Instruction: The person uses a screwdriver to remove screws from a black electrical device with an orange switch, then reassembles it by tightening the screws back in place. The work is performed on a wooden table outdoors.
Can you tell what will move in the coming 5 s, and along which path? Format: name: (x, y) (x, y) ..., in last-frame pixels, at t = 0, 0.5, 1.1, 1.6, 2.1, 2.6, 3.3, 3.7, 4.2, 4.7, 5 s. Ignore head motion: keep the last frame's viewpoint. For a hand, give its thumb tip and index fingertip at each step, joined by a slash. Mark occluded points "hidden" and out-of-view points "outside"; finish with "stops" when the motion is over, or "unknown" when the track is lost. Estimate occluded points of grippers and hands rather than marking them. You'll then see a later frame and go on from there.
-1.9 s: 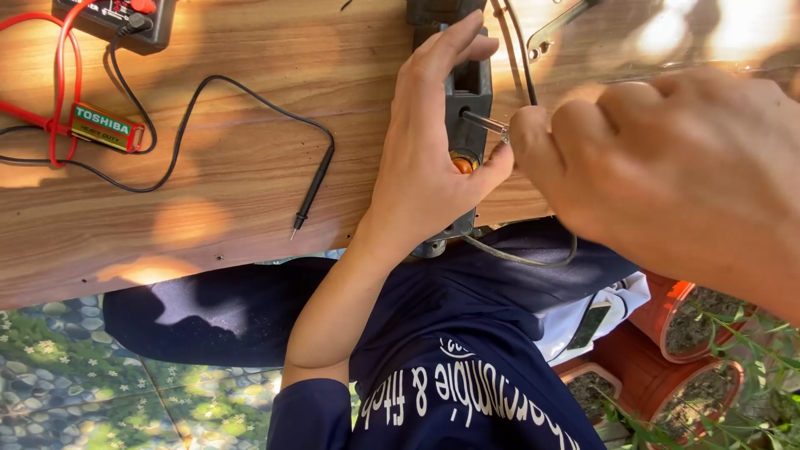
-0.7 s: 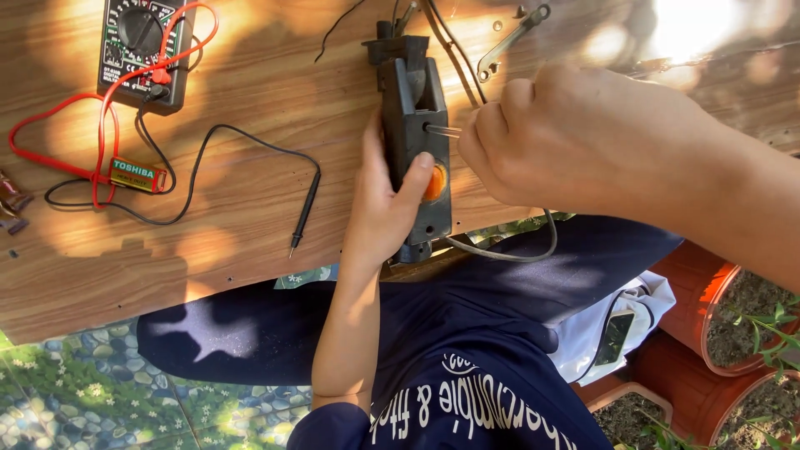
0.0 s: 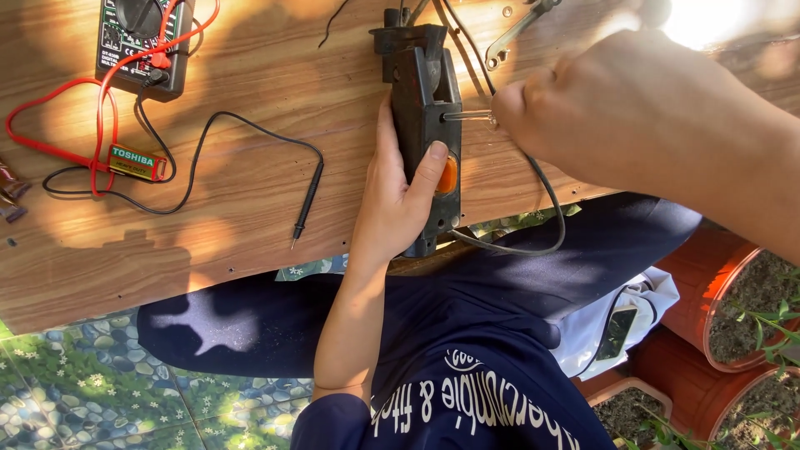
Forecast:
black electrical device with orange switch: (428, 130) (418, 129) (407, 128) (403, 130) (401, 143) (367, 179) (390, 159) (392, 147) (391, 163) (403, 162) (402, 162)
clear-handled tester screwdriver: (485, 116) (585, 58) (586, 12) (596, 50) stops
small metal screw: (502, 55) (502, 55) (502, 55) (517, 64) (520, 182) (517, 208) (479, 212) (505, 268) (502, 228) (487, 234) (489, 236)
left hand: (437, 146)/(403, 87) (427, 146)/(395, 89) (409, 153)/(397, 101) (406, 152)/(393, 101) (414, 190)/(366, 121) (437, 245)/(364, 199) (409, 200)/(348, 150) (399, 178)/(352, 136) (396, 200)/(342, 160) (410, 203)/(349, 156) (413, 201)/(362, 155)
right hand: (558, 95)/(567, 100) (589, 66)/(611, 55) (570, 54)/(576, 25) (523, 73)/(528, 59) (524, 195)/(537, 179) (517, 217)/(530, 209) (491, 223)/(495, 209) (511, 275)/(517, 265) (506, 240)/(503, 232) (487, 238)/(495, 237) (496, 240)/(499, 237)

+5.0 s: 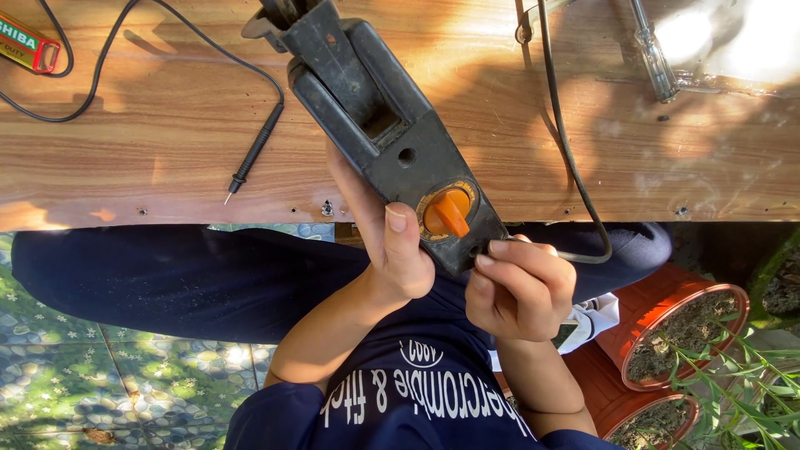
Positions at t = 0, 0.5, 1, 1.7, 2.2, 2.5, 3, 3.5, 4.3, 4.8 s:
black electrical device with orange switch: (395, 148) (390, 150) (403, 122) (404, 104) (406, 103) (404, 103) (406, 103) (408, 103) stops
clear-handled tester screwdriver: (648, 45) (648, 45) (648, 45) outside (592, 263) (551, 259) (542, 248) (516, 245) (512, 242) (508, 250)
left hand: (400, 208)/(342, 120) (386, 211)/(358, 113) (385, 152)/(383, 71) (397, 139)/(372, 64) (400, 139)/(369, 62) (399, 141)/(364, 60) (401, 139)/(366, 63) (404, 139)/(367, 62) (414, 147)/(371, 70) (410, 149)/(371, 72)
right hand: (482, 260)/(487, 260) (542, 355)/(568, 344) (656, 96)/(728, 49) outside (615, 284)/(645, 263) (557, 262)/(587, 257) (568, 244)/(576, 250) (548, 256)/(541, 242) (511, 253)/(578, 267) (511, 288)/(575, 299)

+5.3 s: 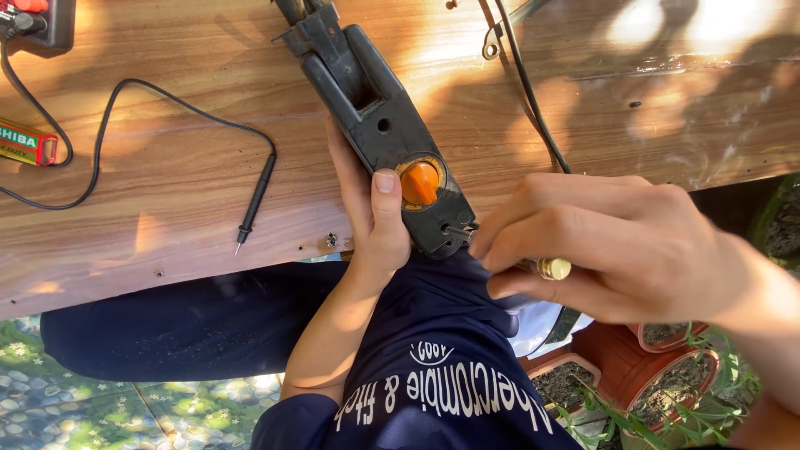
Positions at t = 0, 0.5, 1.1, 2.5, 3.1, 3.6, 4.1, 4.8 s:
clear-handled tester screwdriver: (506, 250) (520, 254) (546, 253) (534, 296) (543, 287) (542, 288) (530, 254) (515, 259)
left hand: (388, 171)/(343, 102) (407, 166)/(328, 92) (401, 172)/(324, 103) (482, 235)/(513, 210) (511, 250)/(522, 216) (483, 273)/(515, 241) (503, 276)/(487, 253) (497, 266)/(504, 251)
right hand: (497, 301)/(505, 265) (521, 283)/(509, 247) (547, 266)/(573, 252) (508, 291)/(514, 281) (494, 287)/(514, 266) (511, 295)/(522, 289) (488, 262)/(554, 238) (541, 273)/(535, 245)

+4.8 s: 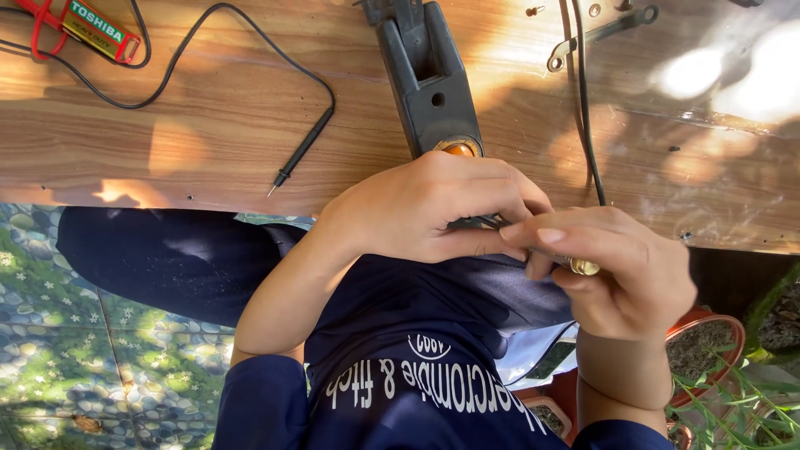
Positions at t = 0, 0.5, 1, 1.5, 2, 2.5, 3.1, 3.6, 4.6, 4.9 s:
clear-handled tester screwdriver: (531, 244) (522, 247) (516, 250) (520, 244) (520, 248) (527, 257) (529, 255) (538, 252) (539, 272) (533, 267)
left hand: (514, 245)/(524, 229) (511, 254)/(511, 236) (497, 263)/(497, 241) (488, 254)/(508, 237) (489, 272)/(533, 217) (504, 274)/(507, 232) (502, 270)/(499, 235) (501, 263)/(544, 229) (505, 269)/(520, 252) (510, 277)/(521, 252)
right hand: (552, 261)/(552, 233) (543, 255)/(531, 243) (502, 278)/(519, 257) (527, 263)/(537, 243) (519, 277)/(559, 243) (518, 291)/(555, 251) (499, 280)/(564, 250) (501, 284)/(539, 241) (521, 292)/(520, 268) (497, 309)/(546, 268)

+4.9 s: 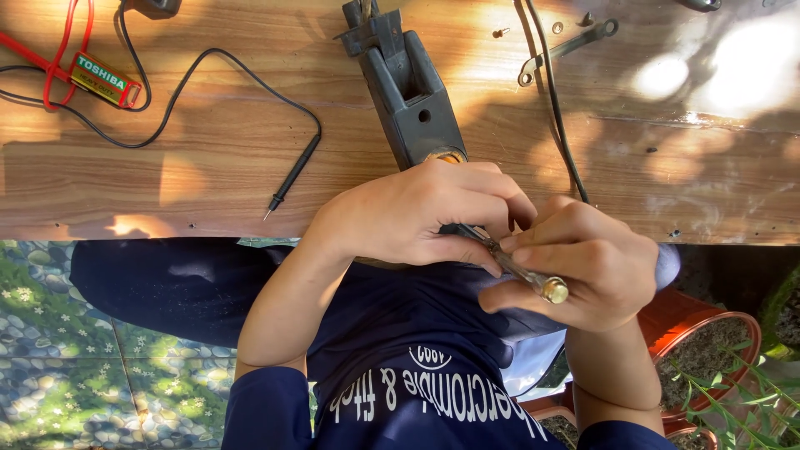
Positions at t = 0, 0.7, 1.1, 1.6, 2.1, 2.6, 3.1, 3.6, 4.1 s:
clear-handled tester screwdriver: (512, 262) (518, 253) (545, 264) (524, 264) (532, 264) (518, 255) (526, 242) (526, 239) (515, 242)
left hand: (490, 273)/(497, 248) (497, 289)/(516, 231) (497, 257)/(521, 242) (488, 260)/(513, 250) (490, 256)/(507, 244) (492, 261)/(515, 238) (498, 252)/(519, 224) (499, 251)/(522, 220) (496, 253)/(494, 227)
right hand: (483, 304)/(523, 262) (513, 295)/(556, 251) (525, 280)/(527, 257) (524, 276)/(519, 257) (513, 289)/(512, 257) (507, 291)/(527, 249) (506, 262)/(526, 238) (511, 269)/(540, 240) (478, 265)/(527, 240)

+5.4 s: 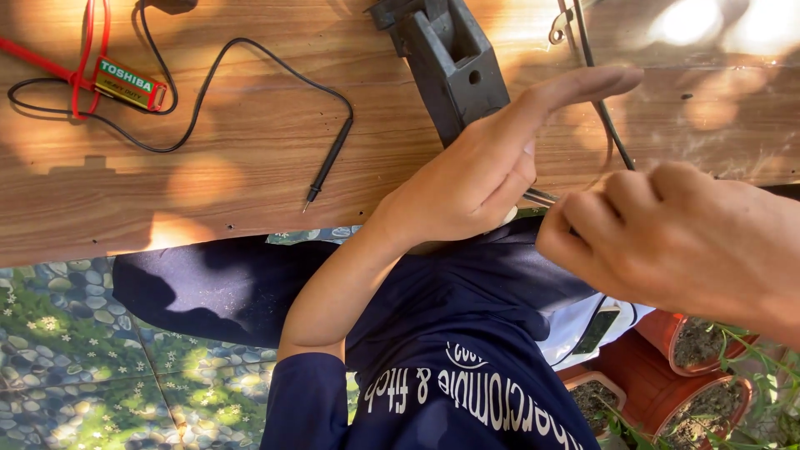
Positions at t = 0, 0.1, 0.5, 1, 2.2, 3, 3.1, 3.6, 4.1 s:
black electrical device with orange switch: (469, 95) (470, 95) (467, 93) (458, 76) (441, 115) (440, 119) (440, 120) (444, 115) (448, 115)
clear-handled tester screwdriver: (548, 200) (545, 197) (527, 190) (524, 194) (546, 214) (524, 208) (525, 206) (542, 217) (539, 215)
left hand: (511, 165)/(606, 73) (520, 160)/(599, 67) (525, 147)/(590, 71) (512, 182)/(531, 135) (481, 167)/(516, 182) (486, 178)/(514, 184) stops
right hand: (602, 187)/(605, 199) (608, 185)/(623, 205) (603, 172)/(596, 178) (586, 186)/(583, 190) (621, 247)/(564, 188) (589, 231)/(556, 188) (591, 226)/(556, 184) (565, 240)/(601, 241) (548, 245)/(592, 246)

